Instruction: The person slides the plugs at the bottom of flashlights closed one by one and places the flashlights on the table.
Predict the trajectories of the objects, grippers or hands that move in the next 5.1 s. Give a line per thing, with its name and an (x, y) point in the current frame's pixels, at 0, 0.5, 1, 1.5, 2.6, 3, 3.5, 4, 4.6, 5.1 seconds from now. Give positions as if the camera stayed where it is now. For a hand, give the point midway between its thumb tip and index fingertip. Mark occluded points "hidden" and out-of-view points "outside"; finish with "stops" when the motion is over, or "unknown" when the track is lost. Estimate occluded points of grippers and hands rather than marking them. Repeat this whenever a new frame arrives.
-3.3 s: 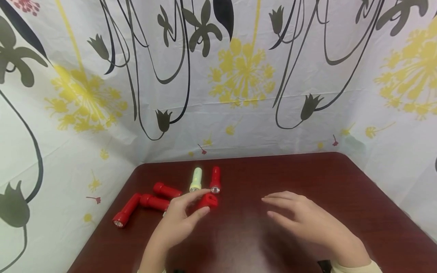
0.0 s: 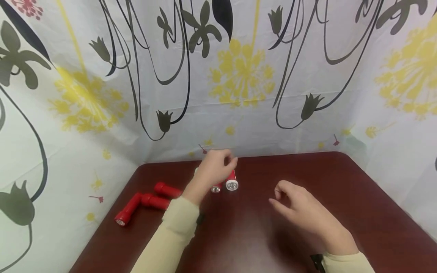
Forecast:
small red flashlight: (155, 202) (155, 202) (155, 202) (155, 202) (159, 204) (161, 203) (162, 204) (161, 205) (167, 200) (188, 196)
left hand: (238, 164) (223, 215) (210, 218) (213, 210) (160, 204) (165, 204) (167, 206) (165, 208) (171, 205) (196, 201)
right hand: (279, 201) (291, 209) (284, 214) (261, 215) (214, 221) (216, 227) (219, 226) (221, 226) (223, 225) (227, 224)

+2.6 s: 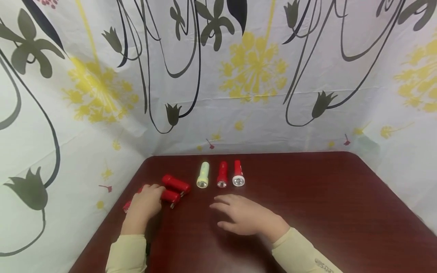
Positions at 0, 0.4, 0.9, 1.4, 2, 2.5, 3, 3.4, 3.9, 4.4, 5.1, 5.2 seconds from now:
small red flashlight: (166, 196) (168, 195) (169, 196) (168, 198) (175, 192) (196, 189) (217, 201) (224, 203) (228, 204) (230, 203) (232, 206) (232, 206)
left hand: (167, 196) (172, 197) (173, 198) (172, 201) (178, 198) (203, 195) (223, 204) (231, 206) (234, 206) (236, 207) (238, 210) (239, 211)
right hand: (220, 215) (223, 221) (225, 221) (227, 221) (230, 220) (233, 219) (244, 218) (253, 213) (250, 213) (250, 216) (254, 215) (254, 216)

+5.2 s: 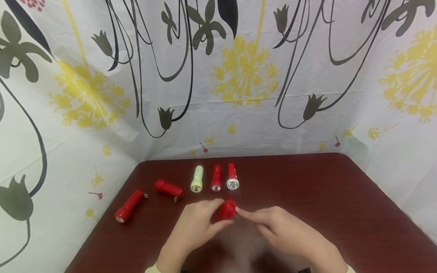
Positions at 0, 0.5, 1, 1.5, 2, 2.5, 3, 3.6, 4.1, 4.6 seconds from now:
small red flashlight: (226, 210) (231, 215) (229, 217) (218, 216) (213, 206) (220, 196) (242, 165) (251, 177) (251, 180) (248, 174)
left hand: (233, 215) (238, 218) (238, 217) (228, 212) (223, 202) (228, 182) (247, 154) (257, 171) (257, 168) (246, 175)
right hand: (248, 219) (249, 218) (248, 215) (266, 209) (270, 210) (267, 213) (261, 219) (265, 222) (265, 222) (272, 210)

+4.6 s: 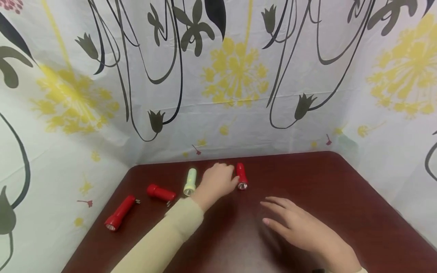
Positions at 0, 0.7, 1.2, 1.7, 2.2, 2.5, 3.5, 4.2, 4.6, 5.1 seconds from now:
long red flashlight: (120, 213) (120, 213) (120, 213) (120, 213) (120, 213) (120, 213) (120, 213) (125, 205) stops
left hand: (239, 177) (208, 210) (207, 210) (203, 213) unknown

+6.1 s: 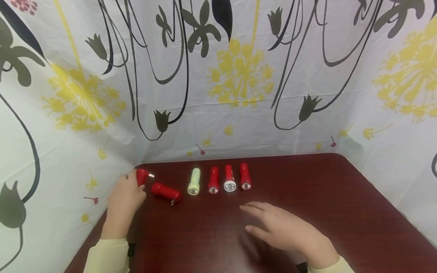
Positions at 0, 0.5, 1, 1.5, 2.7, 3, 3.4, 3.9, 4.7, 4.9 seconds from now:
long red flashlight: (139, 180) (161, 176) (190, 190) (212, 203) (220, 207) (221, 208) (224, 212) (225, 214) stops
left hand: (144, 181) (167, 174) (200, 189) (222, 202) (229, 208) (231, 208) (233, 211) (236, 213) stops
right hand: (247, 219) (250, 212) (247, 212) (246, 218) (245, 225) (244, 227) (244, 228) (245, 227) (244, 224) (246, 223)

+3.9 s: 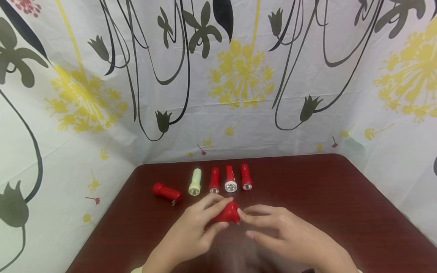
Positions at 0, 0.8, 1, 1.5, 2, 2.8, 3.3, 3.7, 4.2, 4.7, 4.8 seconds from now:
long red flashlight: (226, 214) (227, 214) (226, 215) (216, 217) (210, 223) (212, 218) (213, 218) (215, 217) (227, 192) (259, 166) (262, 170)
left hand: (236, 213) (238, 214) (237, 215) (225, 215) (223, 207) (224, 196) (223, 202) (224, 201) (235, 177) (265, 159) (268, 163)
right hand: (246, 227) (245, 224) (247, 223) (257, 222) (259, 227) (257, 235) (256, 236) (256, 232) (252, 235) stops

